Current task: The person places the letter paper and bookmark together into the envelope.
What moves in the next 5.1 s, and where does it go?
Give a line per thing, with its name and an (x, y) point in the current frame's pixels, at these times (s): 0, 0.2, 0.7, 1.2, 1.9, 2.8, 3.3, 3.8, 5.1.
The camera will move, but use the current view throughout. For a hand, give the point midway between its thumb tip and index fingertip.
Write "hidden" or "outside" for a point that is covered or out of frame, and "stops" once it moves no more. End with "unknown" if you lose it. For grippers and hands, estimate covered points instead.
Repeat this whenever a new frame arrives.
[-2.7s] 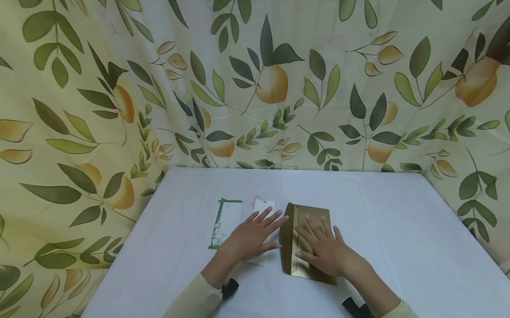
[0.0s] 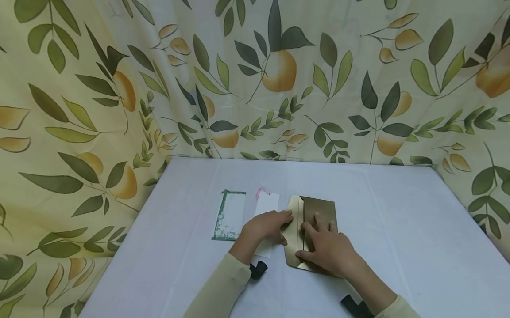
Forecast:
left hand: (299, 231) (300, 230) (300, 230) (299, 232) (295, 224) (260, 209) (248, 207) (240, 206) (240, 209)

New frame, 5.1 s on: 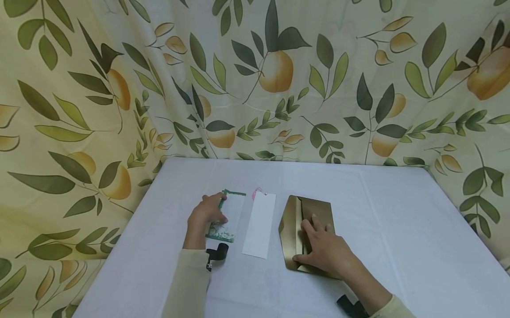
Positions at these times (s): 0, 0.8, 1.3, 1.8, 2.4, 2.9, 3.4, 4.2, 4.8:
green-bordered letter paper: (228, 216) (228, 216) (226, 216) (227, 213) (230, 209) (242, 202) (248, 201) (267, 210) (276, 218)
left hand: (236, 209) (234, 209) (231, 208) (231, 207) (234, 202) (244, 195) (252, 194) (271, 201) (281, 207)

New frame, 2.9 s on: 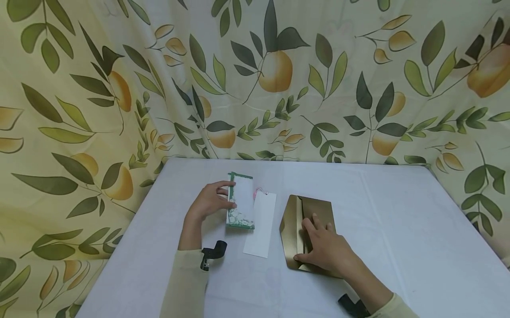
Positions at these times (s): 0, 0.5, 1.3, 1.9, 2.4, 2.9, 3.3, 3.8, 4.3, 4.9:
green-bordered letter paper: (241, 201) (248, 201) (266, 209) (275, 216) (281, 220) (285, 221) (289, 223) (292, 224) (295, 224) (297, 225)
left hand: (244, 195) (253, 194) (271, 201) (281, 206) (286, 210) (290, 213) (293, 215) (294, 214) (299, 215) (299, 215)

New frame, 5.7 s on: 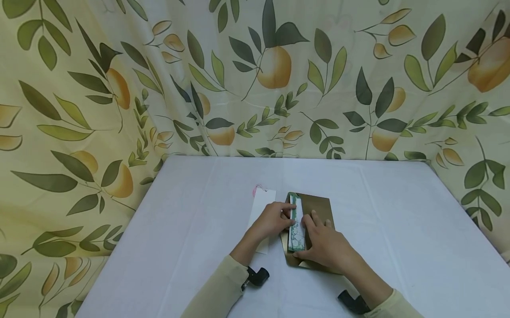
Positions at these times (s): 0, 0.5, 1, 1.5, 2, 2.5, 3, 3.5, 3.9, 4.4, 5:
green-bordered letter paper: (300, 223) (301, 223) (302, 228) (303, 234) stops
left hand: (304, 213) (307, 217) (311, 223) (308, 221) (298, 212) (288, 209) (273, 203) (264, 197) (272, 201) (276, 206) (276, 206)

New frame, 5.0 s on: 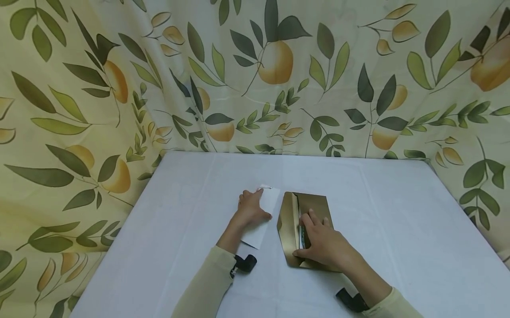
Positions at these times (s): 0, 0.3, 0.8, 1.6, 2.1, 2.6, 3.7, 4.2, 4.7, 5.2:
bookmark with pink tassel: (261, 217) (262, 217) (257, 206) (263, 206) (266, 206) (267, 207) (285, 209) (292, 210) (287, 214) (282, 217)
left hand: (276, 203) (277, 203) (274, 191) (276, 196) (272, 192) (275, 197) (289, 202) (295, 202) (292, 206) (288, 209)

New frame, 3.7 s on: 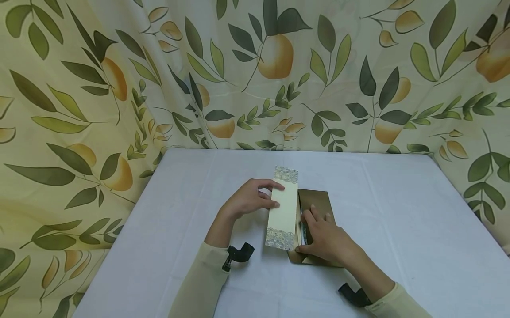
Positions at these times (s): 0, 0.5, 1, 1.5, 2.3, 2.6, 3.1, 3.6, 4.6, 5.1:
bookmark with pink tassel: (282, 208) (287, 210) (285, 214) (281, 217) (282, 223) (282, 225) (286, 225) (285, 222) (289, 224) (289, 222)
left hand: (290, 198) (296, 199) (293, 202) (290, 205) (289, 211) (289, 212) (292, 213) (290, 212) (294, 213) (293, 210)

